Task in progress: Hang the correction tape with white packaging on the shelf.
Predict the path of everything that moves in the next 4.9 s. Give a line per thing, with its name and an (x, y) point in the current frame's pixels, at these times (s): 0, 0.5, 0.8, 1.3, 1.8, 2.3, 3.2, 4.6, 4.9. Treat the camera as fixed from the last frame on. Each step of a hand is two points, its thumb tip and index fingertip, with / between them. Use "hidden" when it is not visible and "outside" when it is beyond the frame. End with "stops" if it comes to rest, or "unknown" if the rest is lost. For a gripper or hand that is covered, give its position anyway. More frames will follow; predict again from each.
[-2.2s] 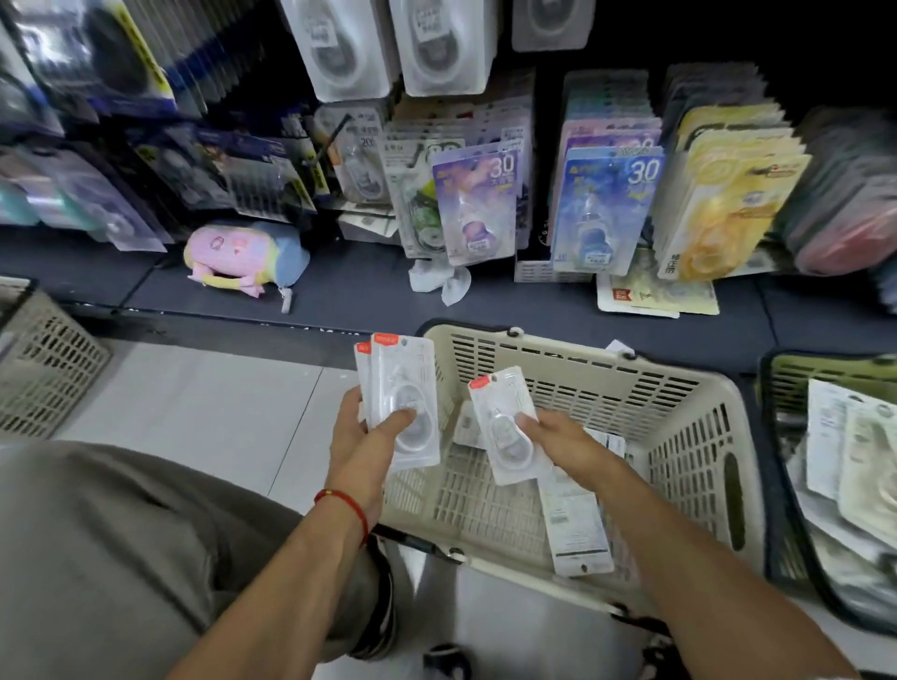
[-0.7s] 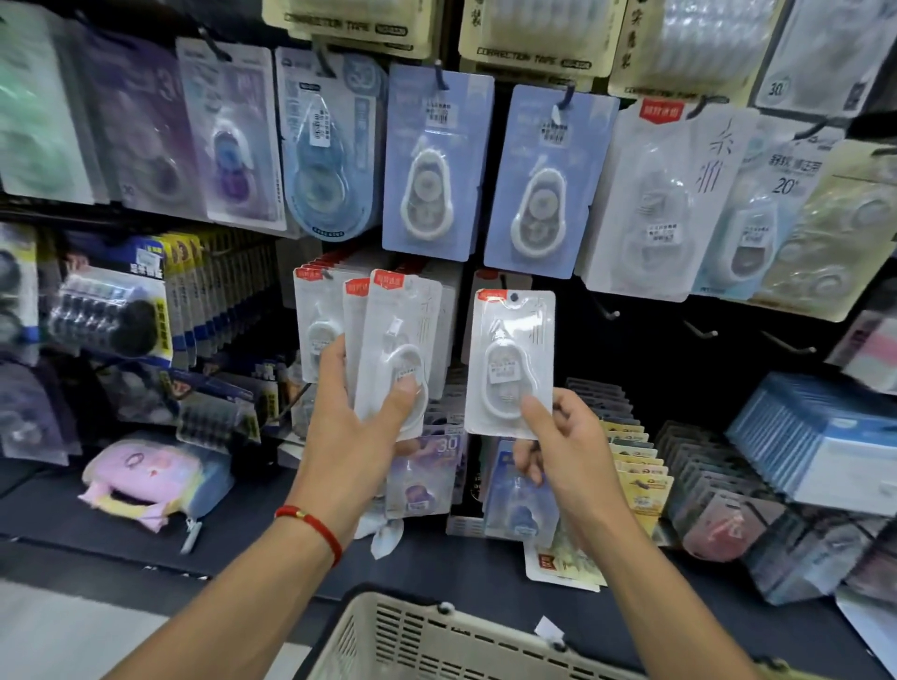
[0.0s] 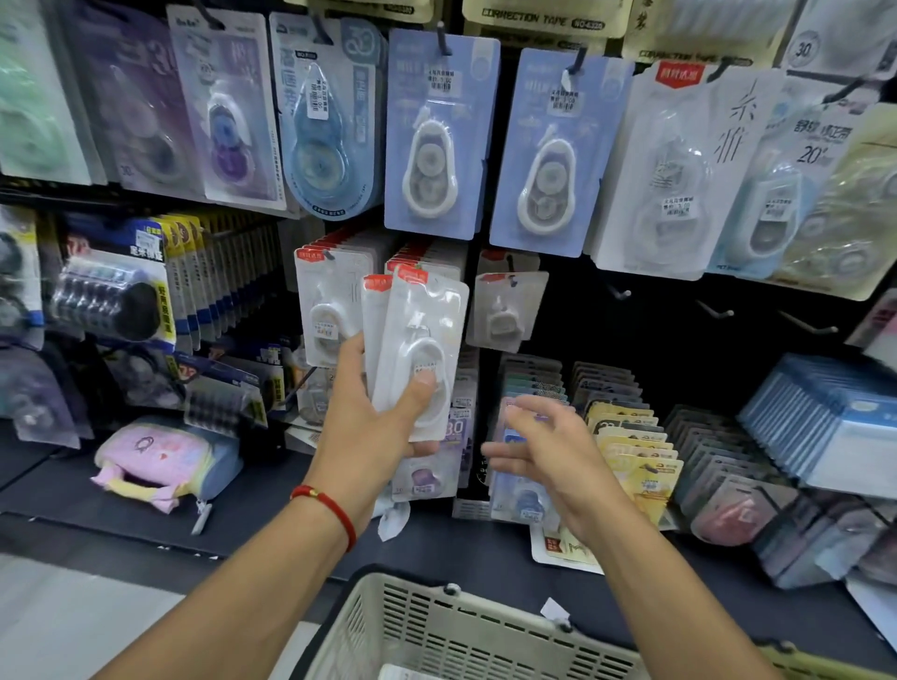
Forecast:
white correction tape pack: (421, 353) (472, 362) (511, 349) (518, 346) (518, 320) hidden hidden hidden hidden
white correction tape pack: (374, 329) (405, 351) (407, 363) (397, 353) (459, 365) (508, 346) (505, 302) stops
left hand: (430, 369)/(398, 333) (453, 376)/(440, 362) (409, 376)/(409, 354) (396, 382)/(399, 352) (452, 392)/(442, 368) (463, 417)/(458, 360) (411, 446)/(426, 385) outside outside
right hand: (505, 407)/(507, 400) (480, 399)/(486, 392) (528, 368)/(530, 370) (535, 362)/(539, 369) (468, 407)/(471, 398) (511, 371)/(514, 374) (496, 405)/(488, 372) outside outside

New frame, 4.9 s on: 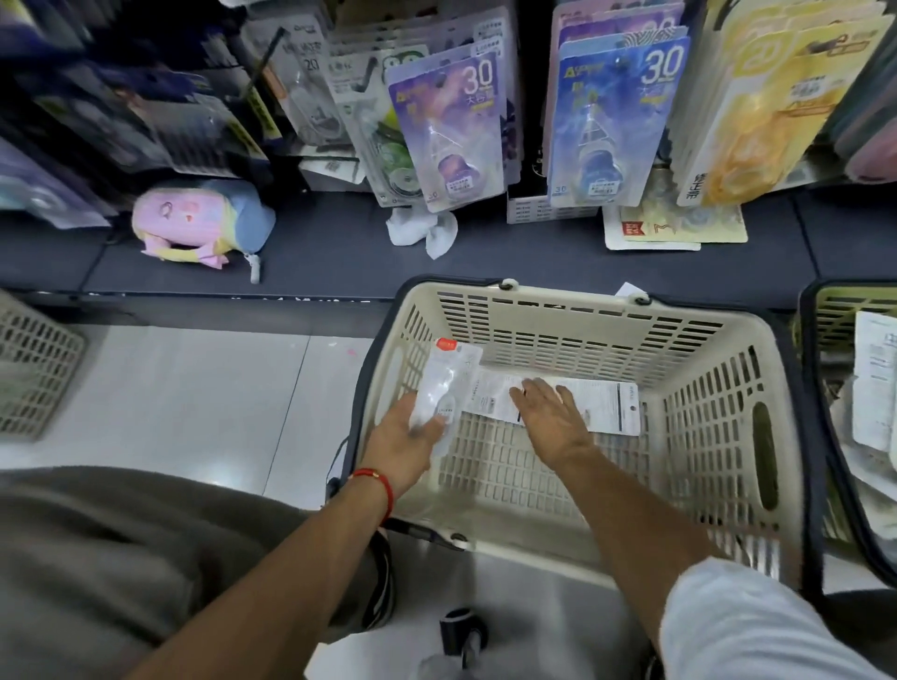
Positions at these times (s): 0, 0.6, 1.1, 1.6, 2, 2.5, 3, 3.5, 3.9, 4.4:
white correction tape pack: (446, 393) (442, 388) (439, 385) (478, 326) (479, 138) outside outside outside outside outside
white correction tape pack: (493, 395) (514, 417) (470, 414) (513, 356) (512, 142) outside outside outside outside outside
white correction tape pack: (597, 407) (597, 407) (581, 410) (604, 410) (574, 186) outside outside outside hidden hidden
left hand: (442, 409)/(439, 390) (513, 418)/(500, 408) (479, 428)/(453, 406) (514, 376)/(492, 346) (560, 242)/(506, 160) outside outside outside outside outside
right hand: (546, 427)/(515, 382) (515, 362)/(519, 371) (621, 437)/(581, 397) (587, 354)/(594, 350) (601, 59)/outside outside outside outside outside outside

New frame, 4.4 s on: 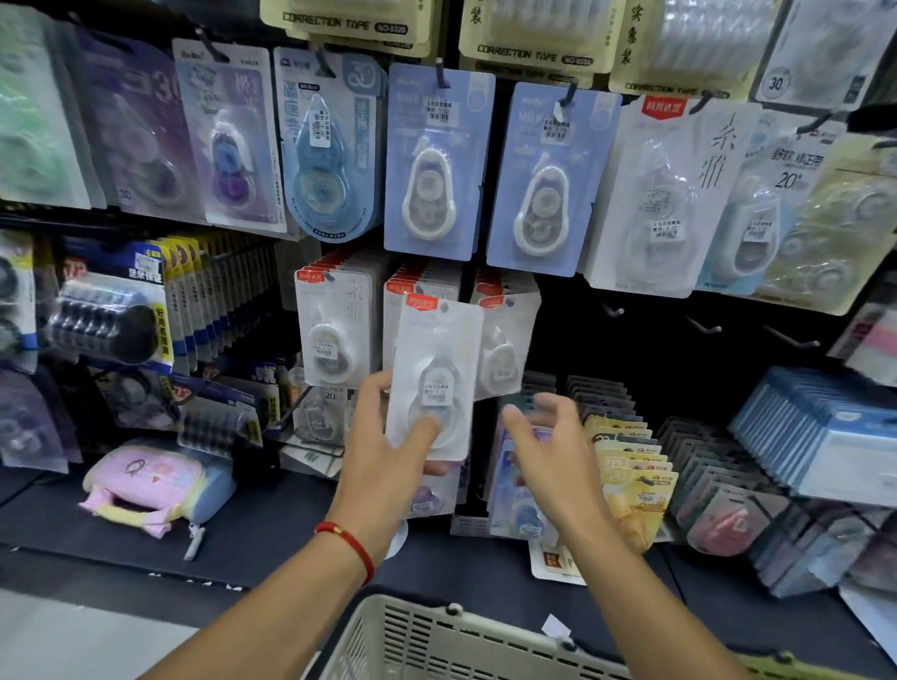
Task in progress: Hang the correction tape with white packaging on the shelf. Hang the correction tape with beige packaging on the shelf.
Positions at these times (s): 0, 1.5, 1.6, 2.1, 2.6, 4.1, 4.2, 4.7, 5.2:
white correction tape pack: (436, 376) (496, 349) stops
beige shopping basket: (469, 648) (469, 648) (469, 648) outside outside outside stops
green shopping basket: (820, 669) (820, 669) (820, 669) (820, 669) outside outside outside outside outside
left hand: (438, 413)/(420, 380) (417, 466)/(426, 394) (417, 484)/(428, 424) outside outside outside outside outside outside
right hand: (511, 404)/(528, 395) (485, 427)/(486, 380) (511, 450)/(507, 412) outside/(660, 679) outside outside outside outside outside

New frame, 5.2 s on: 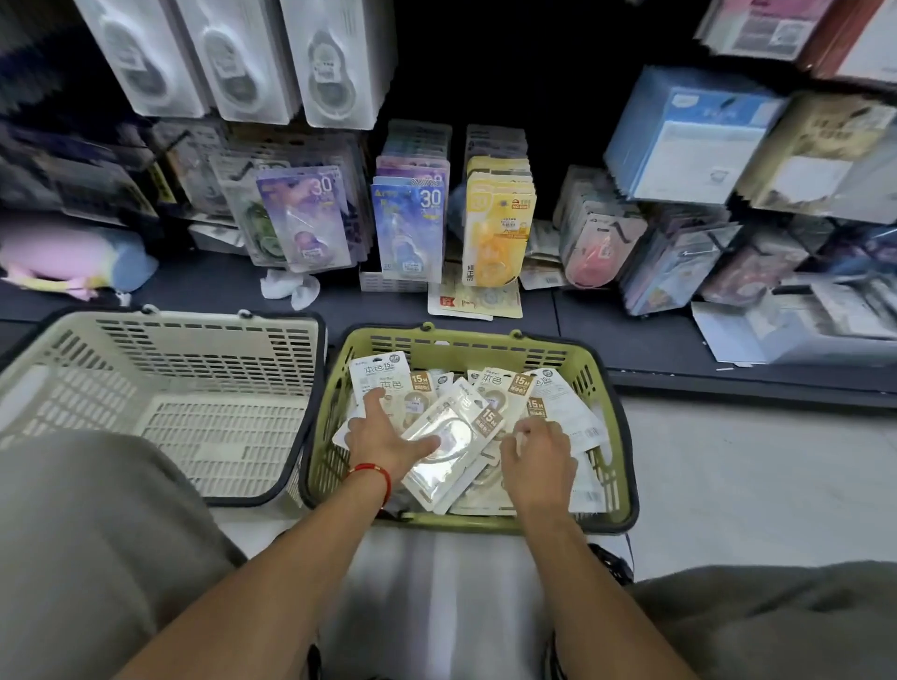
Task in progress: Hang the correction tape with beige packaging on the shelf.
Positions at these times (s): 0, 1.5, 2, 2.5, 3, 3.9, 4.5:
beige correction tape pack: (530, 418) (511, 421) (457, 346) (417, 122) (423, 44) outside hidden
beige correction tape pack: (451, 442) (420, 399) (400, 359) (354, 160) (313, 148) (393, 134) (437, 55)
beige correction tape pack: hidden hidden hidden hidden hidden (315, 101) (317, 125)
beige correction tape pack: hidden (364, 383) (353, 344) (312, 143) (228, 123) (286, 111) (240, 116)
left hand: (438, 441)/(385, 393) (419, 398)/(387, 387) (423, 364)/(378, 338) (378, 145)/(346, 129) (310, 130)/(273, 127) (373, 123)/(328, 119) (331, 125)/(281, 117)
right hand: (511, 430)/(516, 429) (500, 431)/(540, 426) (453, 351)/(466, 337) (412, 133)/(442, 118) (439, 45)/(459, 32) (407, 124)/(420, 131) (445, 48)/(457, 57)

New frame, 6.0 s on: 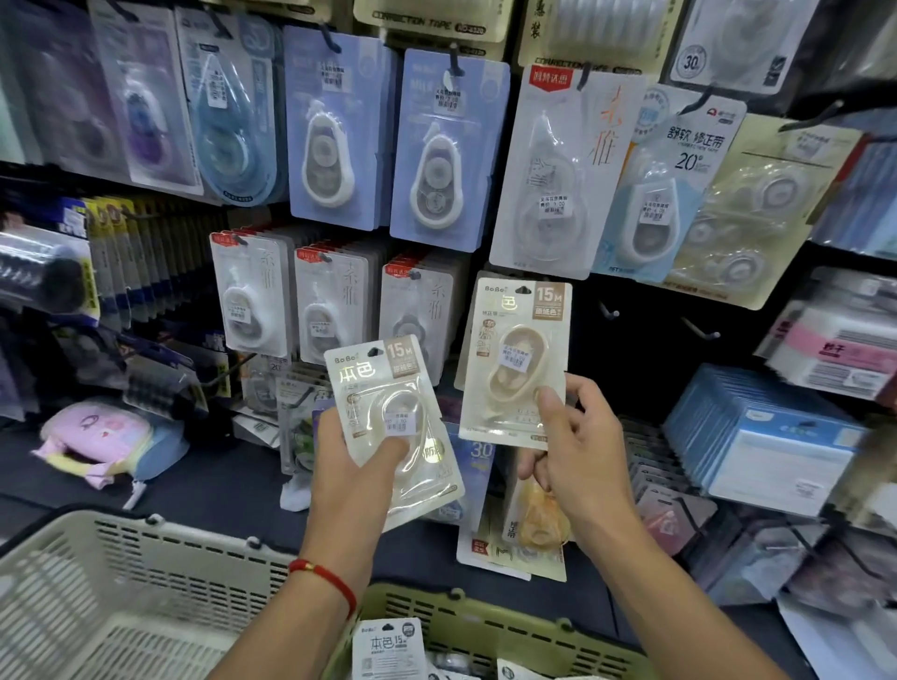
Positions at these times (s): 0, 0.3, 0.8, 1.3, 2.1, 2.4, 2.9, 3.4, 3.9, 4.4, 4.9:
beige correction tape pack: (514, 362) (511, 358) (512, 325) hidden hidden hidden hidden hidden hidden hidden hidden
beige correction tape pack: (395, 428) (381, 425) (455, 417) (508, 363) (499, 330) (513, 304) (503, 312) stops
left hand: (400, 438)/(379, 401) (388, 441)/(370, 405) (458, 437)/(426, 384) (458, 447)/(454, 402) (434, 407)/(434, 345) (423, 413)/(432, 352) (412, 502)/(439, 454) outside outside outside outside
right hand: (544, 388)/(534, 388) (545, 389)/(538, 372) (479, 443)/(469, 444) (537, 391)/(524, 390) (477, 398)/(477, 352) (500, 373)/(496, 327) (528, 446)/(513, 433) outside outside outside outside

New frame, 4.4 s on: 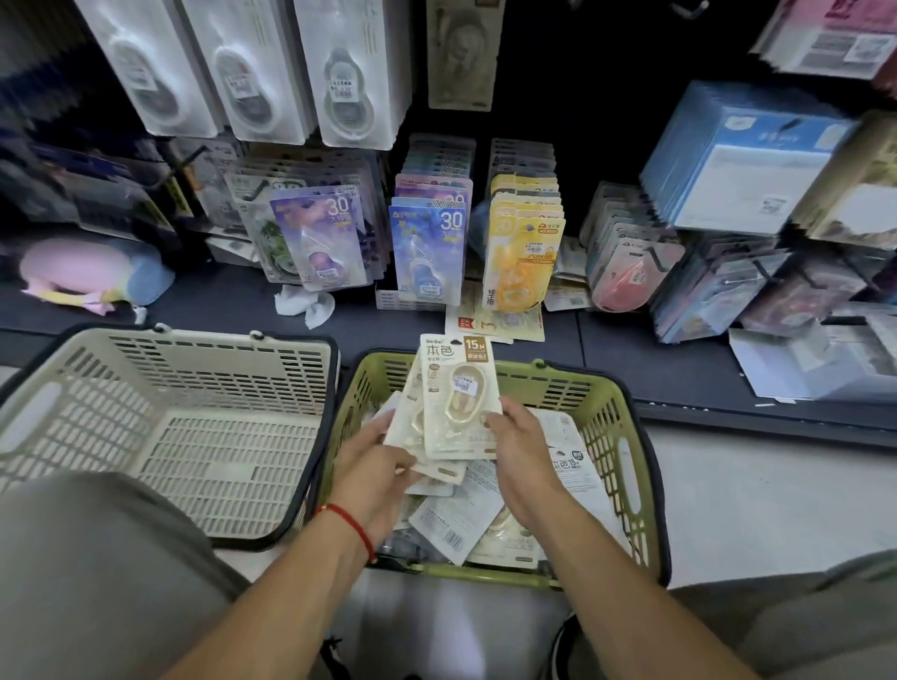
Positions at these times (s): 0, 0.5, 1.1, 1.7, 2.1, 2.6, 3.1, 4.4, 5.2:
beige correction tape pack: (507, 536) (507, 536) (507, 536) (507, 536) (515, 477) (504, 386) (521, 254) outside hidden
beige correction tape pack: (460, 512) (460, 512) (467, 478) (454, 457) (432, 427) (430, 381) (423, 248) (383, 159) (465, 70)
beige correction tape pack: (460, 395) (434, 427) (455, 435) hidden hidden hidden hidden hidden (354, 160)
beige correction tape pack: (412, 418) (392, 412) (433, 412) (415, 414) (379, 407) (373, 363) hidden (314, 146) (280, 137)
left hand: (414, 464)/(412, 411) (432, 444)/(410, 417) (444, 478)/(440, 429) (451, 463)/(440, 434) (429, 429)/(420, 413) (444, 385)/(415, 364) (442, 258)/(421, 237) (401, 178)/(361, 153) (371, 166)/(329, 145)
right hand: (488, 422)/(471, 409) (517, 458)/(520, 439) (492, 440)/(491, 438) (521, 400)/(529, 406) (495, 479)/(526, 460) (497, 371)/(503, 345) (530, 237)/(519, 230) (399, 192)/(429, 151) (502, 127)/(497, 140)

